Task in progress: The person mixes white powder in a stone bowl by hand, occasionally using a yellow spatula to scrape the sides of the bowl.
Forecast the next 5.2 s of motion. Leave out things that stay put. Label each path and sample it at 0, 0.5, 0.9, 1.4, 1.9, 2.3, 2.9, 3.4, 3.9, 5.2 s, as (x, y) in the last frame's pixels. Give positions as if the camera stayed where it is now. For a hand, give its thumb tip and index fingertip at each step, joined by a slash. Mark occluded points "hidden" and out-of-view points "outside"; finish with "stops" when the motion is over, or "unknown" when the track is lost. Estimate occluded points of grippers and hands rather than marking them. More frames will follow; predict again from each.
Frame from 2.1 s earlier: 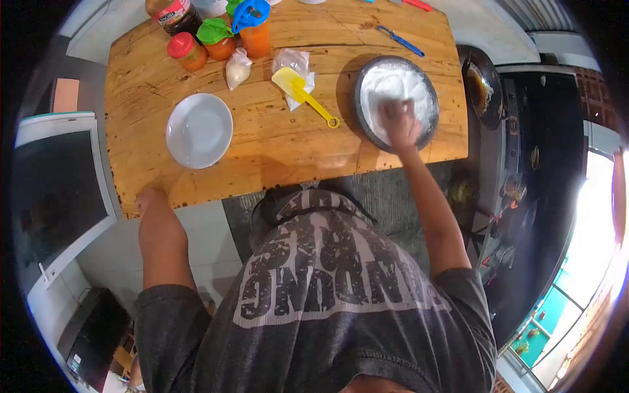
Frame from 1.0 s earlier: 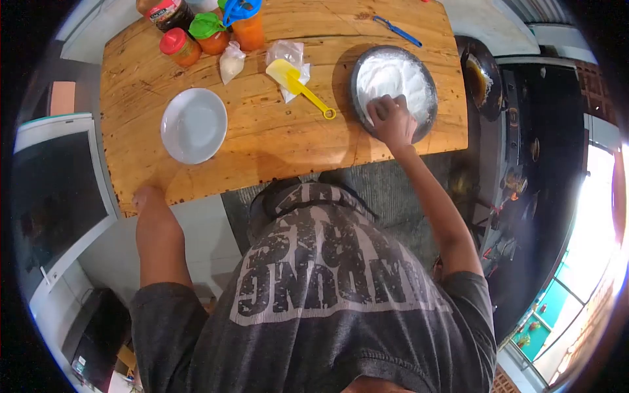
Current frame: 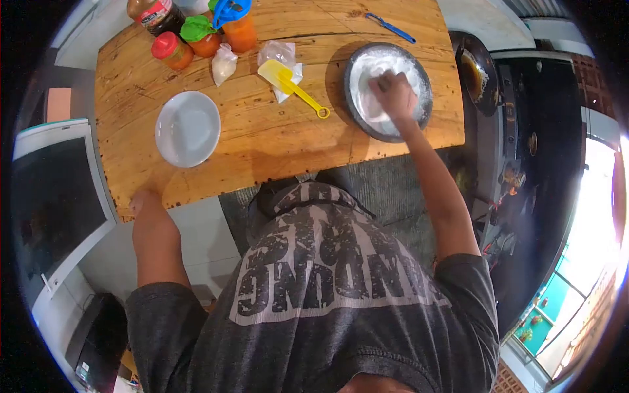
dark gray stone pestle: (386, 82) (387, 86) (386, 80) (376, 105) (378, 91) (433, 101) (425, 86) (417, 74) (406, 59) (380, 62)
left hand: (154, 200)/(147, 201) (152, 196)/(145, 199) (152, 200)/(145, 201) (153, 203)/(148, 202) (151, 196)/(145, 198) (153, 195)/(146, 197) (156, 197)/(144, 199) (136, 206)/(138, 220) (100, 204)/(97, 210) unknown
right hand: (373, 81)/(383, 79) (371, 85)/(380, 84) (371, 80)/(382, 78) (362, 105)/(373, 99) (363, 85)/(376, 83) (433, 90)/(437, 98) (424, 75)/(430, 83) (413, 65)/(419, 71) (399, 53)/(409, 55) (369, 67)/(379, 63)

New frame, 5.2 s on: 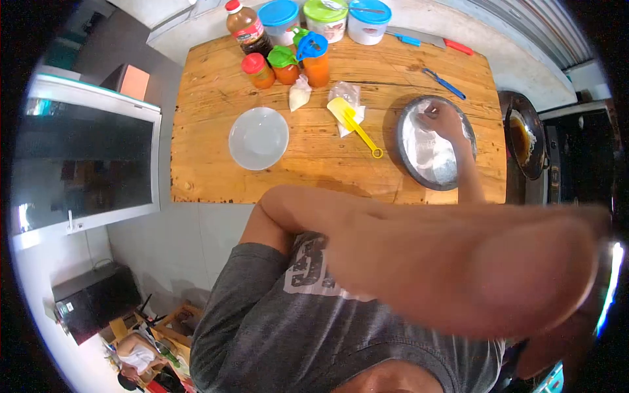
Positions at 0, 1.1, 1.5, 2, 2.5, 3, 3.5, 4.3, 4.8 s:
dark gray stone pestle: (429, 113) (444, 120) (448, 126) (450, 126) (445, 129) (441, 130) (443, 128) (440, 131) (442, 139)
left hand: (572, 324)/(538, 340) (419, 187)/(407, 166) (177, 162)/(181, 159) (182, 166)/(173, 181) stops
right hand: (420, 116)/(430, 114) (439, 113)/(443, 120) (440, 121)/(450, 124) (440, 120)/(445, 124) (435, 125)/(444, 125) (437, 125)/(442, 123) (436, 121)/(441, 125) (433, 123)/(440, 120) (438, 131)/(438, 135)

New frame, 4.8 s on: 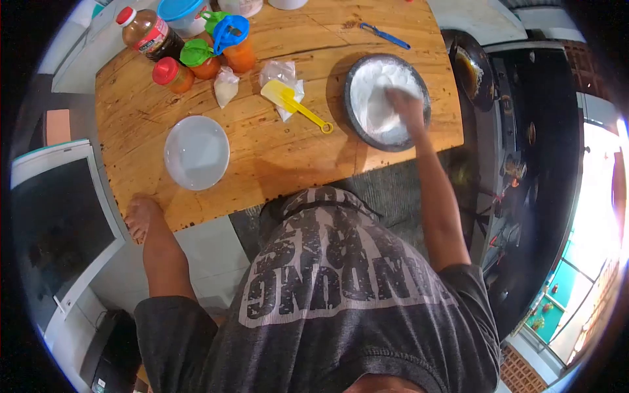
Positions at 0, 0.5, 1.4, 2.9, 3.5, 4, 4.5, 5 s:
dark gray stone pestle: (394, 98) (378, 107) (390, 92) (395, 96) (386, 99) (392, 84) (391, 98) (378, 102)
right hand: (389, 91)/(388, 94) (375, 103)/(383, 99) (381, 85)/(389, 84) (387, 93)/(393, 88) (377, 94)/(386, 89) (382, 77)/(389, 73) (383, 92)/(386, 88) (370, 101)/(379, 95)

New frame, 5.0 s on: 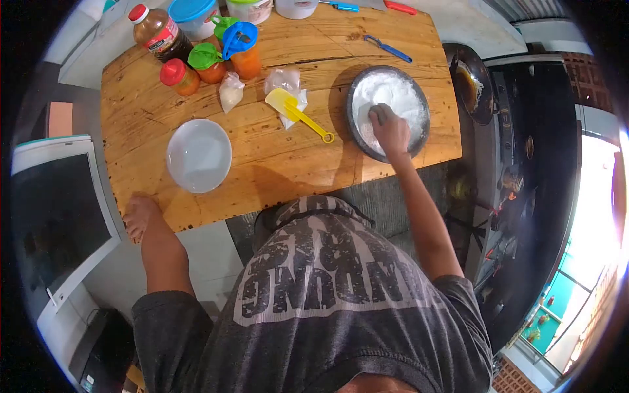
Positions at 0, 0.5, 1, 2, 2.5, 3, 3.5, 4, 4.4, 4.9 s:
dark gray stone pestle: (379, 114) (386, 108) (417, 126) (427, 126) (415, 121) (400, 116) (392, 135) (387, 139) (391, 119) (403, 91)
left hand: (131, 198)/(124, 215) (128, 202)/(124, 220) (164, 210)/(159, 225) (173, 203)/(166, 222) (174, 207)/(169, 226) (173, 206)/(169, 222) (174, 203)/(166, 220) (174, 205)/(169, 224) stops
right hand: (371, 113)/(380, 107) (379, 104)/(384, 103) (418, 118)/(423, 118) (425, 118)/(430, 119) (415, 120)/(419, 114) (404, 113)/(402, 112) (393, 132)/(398, 125) (386, 149)/(389, 132) (386, 120)/(396, 112) (398, 83)/(402, 85)

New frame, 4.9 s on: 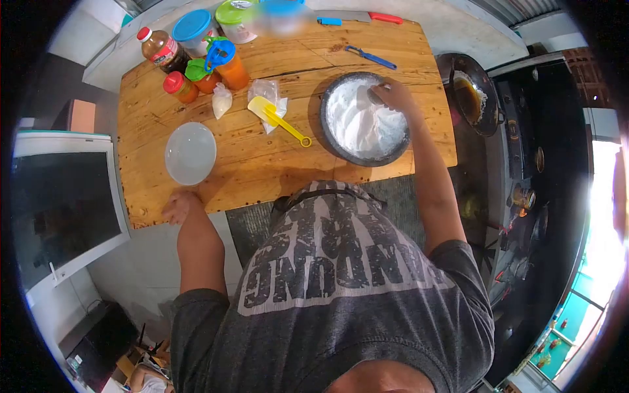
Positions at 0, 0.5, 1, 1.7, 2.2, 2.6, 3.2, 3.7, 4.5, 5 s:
dark gray stone pestle: (379, 94) (373, 104) (366, 112) (371, 121) (361, 119) (358, 122) (381, 106) (374, 122) (363, 119) (356, 119)
right hand: (372, 86)/(380, 89) (367, 98)/(378, 97) (358, 114)/(368, 105) (363, 120)/(374, 114) (353, 119)/(365, 111) (354, 119)/(366, 114) (372, 100)/(379, 103) (365, 119)/(377, 116) (356, 116)/(367, 113) (349, 116)/(362, 111)

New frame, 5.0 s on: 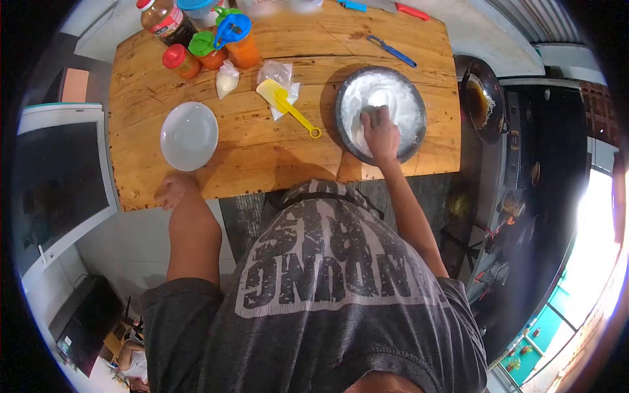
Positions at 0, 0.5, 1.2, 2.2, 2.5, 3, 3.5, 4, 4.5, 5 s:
dark gray stone pestle: (371, 117) (381, 101) (370, 110) (400, 101) (379, 109) (393, 105) (386, 117) (372, 117) stops
right hand: (366, 113)/(378, 109) (374, 95)/(387, 95) (364, 107)/(376, 107) (392, 96)/(398, 100) (372, 107)/(386, 105) (389, 99)/(396, 104) (380, 111)/(390, 111) (363, 115)/(376, 113) (360, 124)/(371, 117) (361, 117)/(375, 114)

